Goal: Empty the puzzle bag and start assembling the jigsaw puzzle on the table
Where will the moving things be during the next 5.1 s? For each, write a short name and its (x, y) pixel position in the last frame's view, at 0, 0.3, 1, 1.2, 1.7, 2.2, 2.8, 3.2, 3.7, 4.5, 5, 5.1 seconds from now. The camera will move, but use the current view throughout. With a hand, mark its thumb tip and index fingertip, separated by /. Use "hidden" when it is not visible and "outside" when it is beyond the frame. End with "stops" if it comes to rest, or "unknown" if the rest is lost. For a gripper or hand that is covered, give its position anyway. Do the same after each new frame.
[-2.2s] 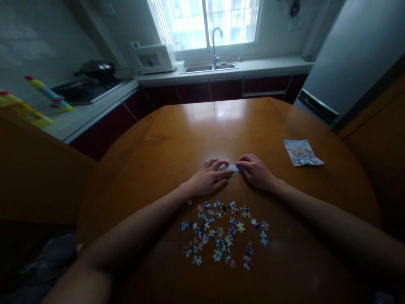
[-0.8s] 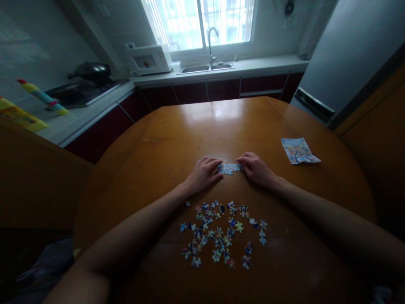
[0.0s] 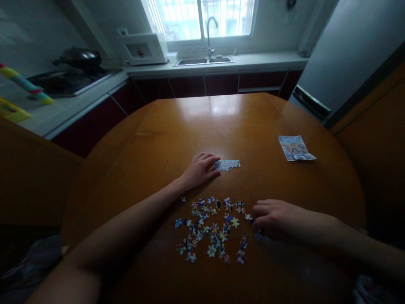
light blue puzzle piece: (258, 235) (257, 234) (239, 186) (231, 179) (227, 175) (227, 170) (231, 167) stops
left hand: (220, 173)/(221, 160) (220, 172)/(221, 160) (226, 179)/(230, 171) (229, 186)/(232, 176) (227, 179)/(226, 176) (226, 177)/(225, 170) (222, 176)/(231, 170) (221, 176)/(231, 170) (222, 176)/(231, 170) (223, 179)/(232, 170) stops
right hand: (260, 236)/(256, 240) (255, 230)/(250, 233) (241, 189)/(243, 186) (232, 182)/(234, 177) (229, 180)/(231, 177) (231, 173)/(230, 174) (235, 169)/(233, 172) (235, 170)/(232, 173) (234, 170)/(232, 174) (239, 166)/(234, 170) (240, 164)/(236, 167) (238, 167)/(234, 170)

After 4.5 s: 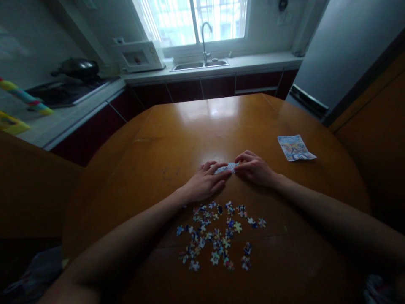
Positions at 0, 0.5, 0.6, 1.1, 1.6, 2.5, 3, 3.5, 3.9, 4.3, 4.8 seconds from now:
left hand: (224, 183)/(232, 173) (224, 183)/(232, 173) (224, 183)/(232, 173) (215, 174)/(217, 156) (216, 173)/(217, 161) (215, 171)/(217, 163) (214, 167)/(218, 163) stops
right hand: (239, 169)/(234, 172) (240, 166)/(237, 170) (239, 169)/(234, 173) (236, 173)/(229, 160) (235, 170)/(230, 160) (241, 162)/(232, 161) (242, 162)/(234, 162) stops

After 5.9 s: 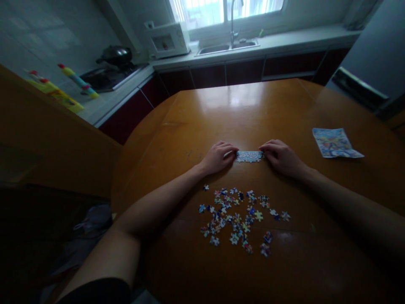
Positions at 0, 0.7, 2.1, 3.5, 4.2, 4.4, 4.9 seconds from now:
pale blue-green puzzle piece: (234, 238) (234, 238) hidden (251, 165) stops
left hand: (236, 155)/(240, 152) (236, 154)/(240, 152) (235, 154)/(239, 152) (248, 170)/(253, 165) (247, 167)/(251, 164) (247, 169)/(251, 165) (247, 170)/(248, 165)
right hand: (265, 153)/(258, 153) (269, 149)/(260, 148) (232, 237)/(230, 234) (249, 168)/(251, 160) (251, 166)/(254, 161) (251, 167)/(253, 162) (254, 170)/(253, 170)

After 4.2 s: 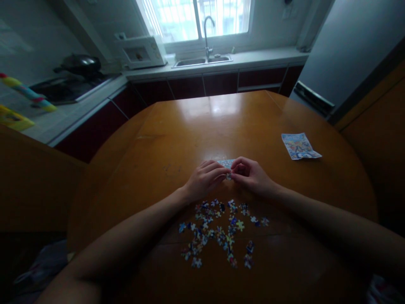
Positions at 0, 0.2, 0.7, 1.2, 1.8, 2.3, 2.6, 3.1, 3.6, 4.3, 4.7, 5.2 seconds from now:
pale blue-green puzzle piece: (228, 176) (229, 176) (228, 177) (242, 158) (239, 166) (238, 166) (240, 166) (240, 166) hidden hidden hidden hidden
left hand: (226, 177)/(230, 174) (227, 179)/(231, 175) (227, 180)/(227, 175) (223, 174)/(232, 166) (227, 180)/(234, 169) (227, 180)/(234, 169) (227, 180)/(234, 168) (227, 180)/(235, 169) (227, 180)/(233, 168) (222, 172)/(228, 162) (221, 174)/(222, 159) (215, 165)/(218, 160)
right hand: (229, 177)/(232, 171) (229, 177)/(232, 172) (232, 180)/(232, 181) (246, 162)/(244, 163) (243, 168)/(241, 172) (243, 169)/(241, 173) (246, 160)/(240, 160) (242, 159)/(238, 152) (240, 161)/(237, 155) (232, 178)/(226, 161) (234, 177)/(231, 158) (248, 160)/(239, 153)

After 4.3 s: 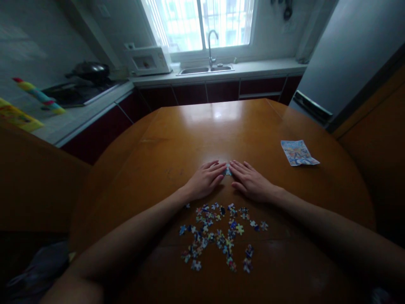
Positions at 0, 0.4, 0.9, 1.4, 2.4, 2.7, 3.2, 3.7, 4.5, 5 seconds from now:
left hand: (223, 176)/(228, 167) (222, 178)/(223, 163) (216, 169)/(219, 164) stops
right hand: (232, 182)/(227, 165) (234, 181)/(232, 162) (248, 165)/(239, 158) stops

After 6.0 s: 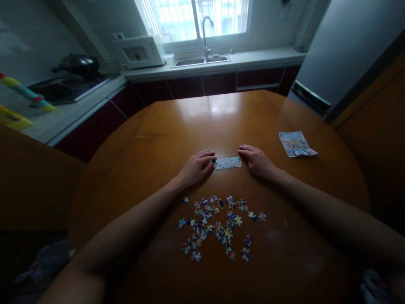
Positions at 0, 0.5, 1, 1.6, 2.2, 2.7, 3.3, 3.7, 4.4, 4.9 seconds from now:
left hand: (213, 164)/(218, 159) (214, 163)/(218, 159) (215, 164)/(220, 157) (213, 161)/(219, 156) (214, 163)/(220, 159) (214, 163)/(219, 159) (214, 163)/(219, 159) (214, 163)/(219, 160) (194, 209)/(194, 211) (192, 214)/(194, 214)

